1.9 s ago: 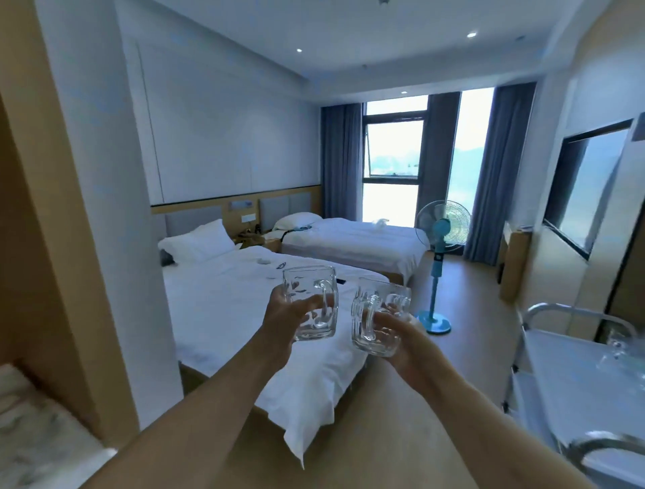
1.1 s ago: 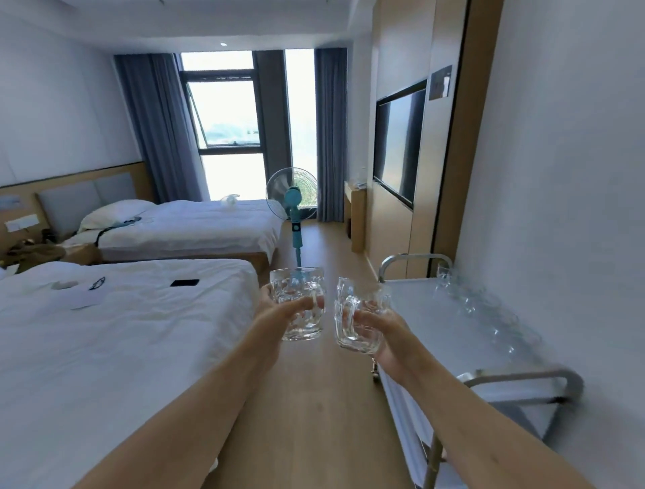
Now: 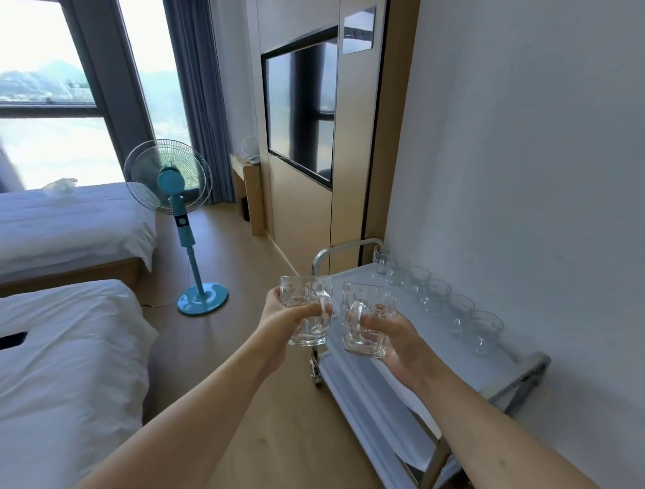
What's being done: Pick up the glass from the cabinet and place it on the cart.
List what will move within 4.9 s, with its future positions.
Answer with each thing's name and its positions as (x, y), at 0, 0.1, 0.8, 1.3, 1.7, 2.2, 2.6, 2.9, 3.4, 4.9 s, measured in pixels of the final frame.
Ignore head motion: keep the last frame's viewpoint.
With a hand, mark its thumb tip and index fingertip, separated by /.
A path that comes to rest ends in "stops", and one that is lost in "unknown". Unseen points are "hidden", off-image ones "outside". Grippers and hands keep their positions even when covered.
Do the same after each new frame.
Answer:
clear glass mug with handle: (306, 310) (313, 297) (322, 267) (318, 253) (326, 258) (346, 256) (356, 259) (359, 257) (364, 259) hidden
clear glass mug with handle: (367, 320) (369, 305) (362, 276) (347, 265) (350, 266) (369, 265) (370, 266) (372, 264) (380, 269) (363, 233)
left hand: (333, 308)/(300, 286) (338, 294)/(307, 276) (335, 263)/(319, 259) (324, 249)/(322, 251) (333, 255)/(330, 253) (351, 261)/(346, 254) (358, 268)/(358, 255) (362, 266)/(361, 253) (369, 267)/(366, 255) (364, 235)/(374, 221)
right hand: (356, 319)/(354, 306) (359, 302)/(356, 294) (352, 273)/(353, 274) (339, 265)/(347, 271) (344, 269)/(353, 272) (356, 272)/(375, 273) (357, 275)/(375, 276) (359, 274)/(377, 274) (367, 282)/(387, 281) (366, 244)/(384, 241)

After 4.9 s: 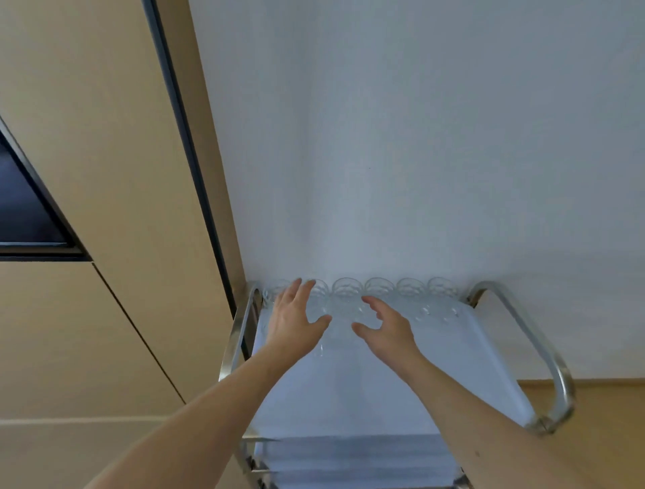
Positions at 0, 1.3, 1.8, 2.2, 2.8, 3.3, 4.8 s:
left hand: (330, 312)/(314, 277) outside outside outside unknown
right hand: (355, 323)/(365, 296) outside outside outside unknown

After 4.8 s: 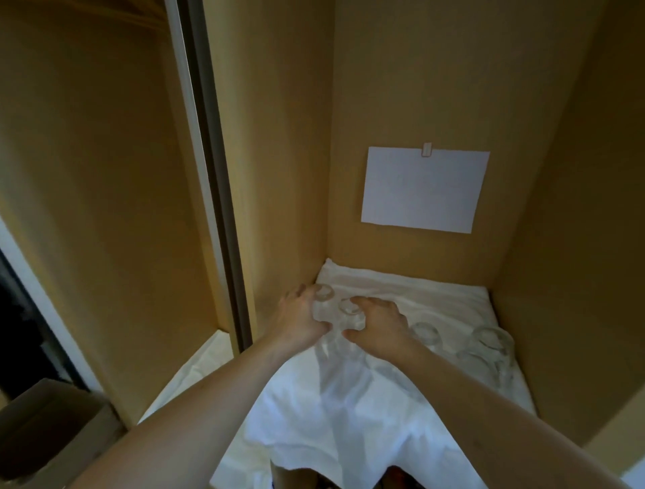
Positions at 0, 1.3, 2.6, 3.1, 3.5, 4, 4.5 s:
tall clear drinking glass: (321, 305) (317, 291) (468, 364) outside hidden hidden hidden
tall clear drinking glass: (351, 319) (347, 301) outside hidden hidden hidden hidden
left hand: (331, 324)/(324, 290) (326, 303)/(325, 272) (479, 421)/(425, 334) unknown
right hand: (342, 330)/(349, 299) (336, 322)/(340, 287) (568, 475)/outside unknown

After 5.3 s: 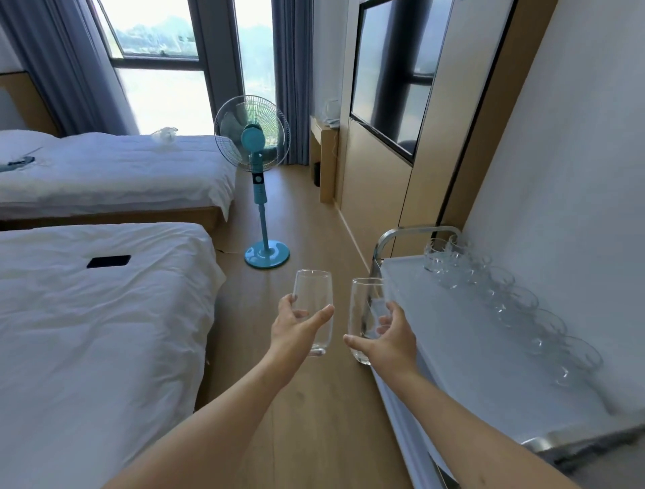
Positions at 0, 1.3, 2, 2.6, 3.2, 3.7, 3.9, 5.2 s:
tall clear drinking glass: (313, 311) (334, 280) (330, 301) (366, 328) (399, 335) (431, 359) (449, 372) (447, 371)
tall clear drinking glass: (370, 320) (367, 299) (344, 319) (379, 341) (406, 351) (443, 384) (461, 394) (498, 392)
left hand: (331, 306)/(297, 292) (346, 278)/(330, 277) (335, 300)/(333, 300) (368, 330)/(370, 323) (398, 340)/(403, 328) (429, 369)/(435, 354) (444, 384)/(451, 365) (441, 385)/(453, 364)
right hand: (344, 338)/(386, 301) (350, 300)/(380, 303) (329, 317)/(358, 331) (369, 341)/(397, 352) (400, 350)/(429, 359) (438, 382)/(467, 394) (456, 391)/(488, 406) (490, 385)/(531, 407)

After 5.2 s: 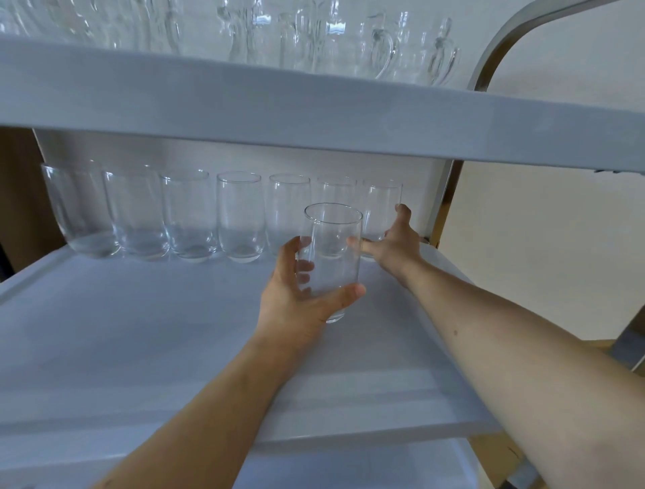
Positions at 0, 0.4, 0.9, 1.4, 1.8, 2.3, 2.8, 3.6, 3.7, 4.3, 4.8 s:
tall clear drinking glass: (332, 260) (331, 260) (331, 259) (435, 243) (431, 228) (421, 223) (419, 222) hidden hidden hidden hidden
left hand: (365, 292)/(317, 239) (364, 289)/(313, 236) (362, 290)/(313, 240) (374, 315)/(360, 286) (383, 330)/(368, 310) (384, 330)/(369, 310) (384, 330)/(368, 310) (387, 323)/(366, 296) (398, 336)/(371, 301) unknown
right hand: (347, 238)/(394, 207) (356, 234)/(408, 214) (313, 260)/(328, 231) (413, 229)/(445, 217) (410, 215)/(444, 205) (406, 208)/(433, 203) (408, 205)/(428, 211) (407, 295)/(436, 266) (411, 312)/(441, 275) unknown

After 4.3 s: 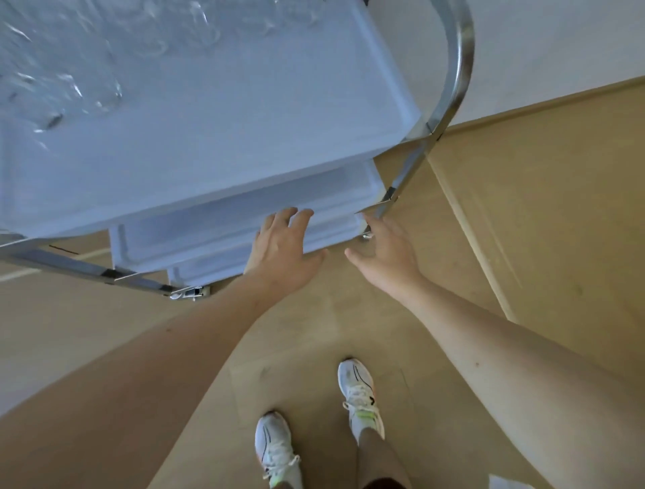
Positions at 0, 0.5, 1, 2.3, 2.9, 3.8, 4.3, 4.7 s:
left hand: (321, 249)/(306, 211) (508, 135)/(501, 42) unknown
right hand: (345, 245)/(364, 211) (548, 147)/(612, 72) unknown

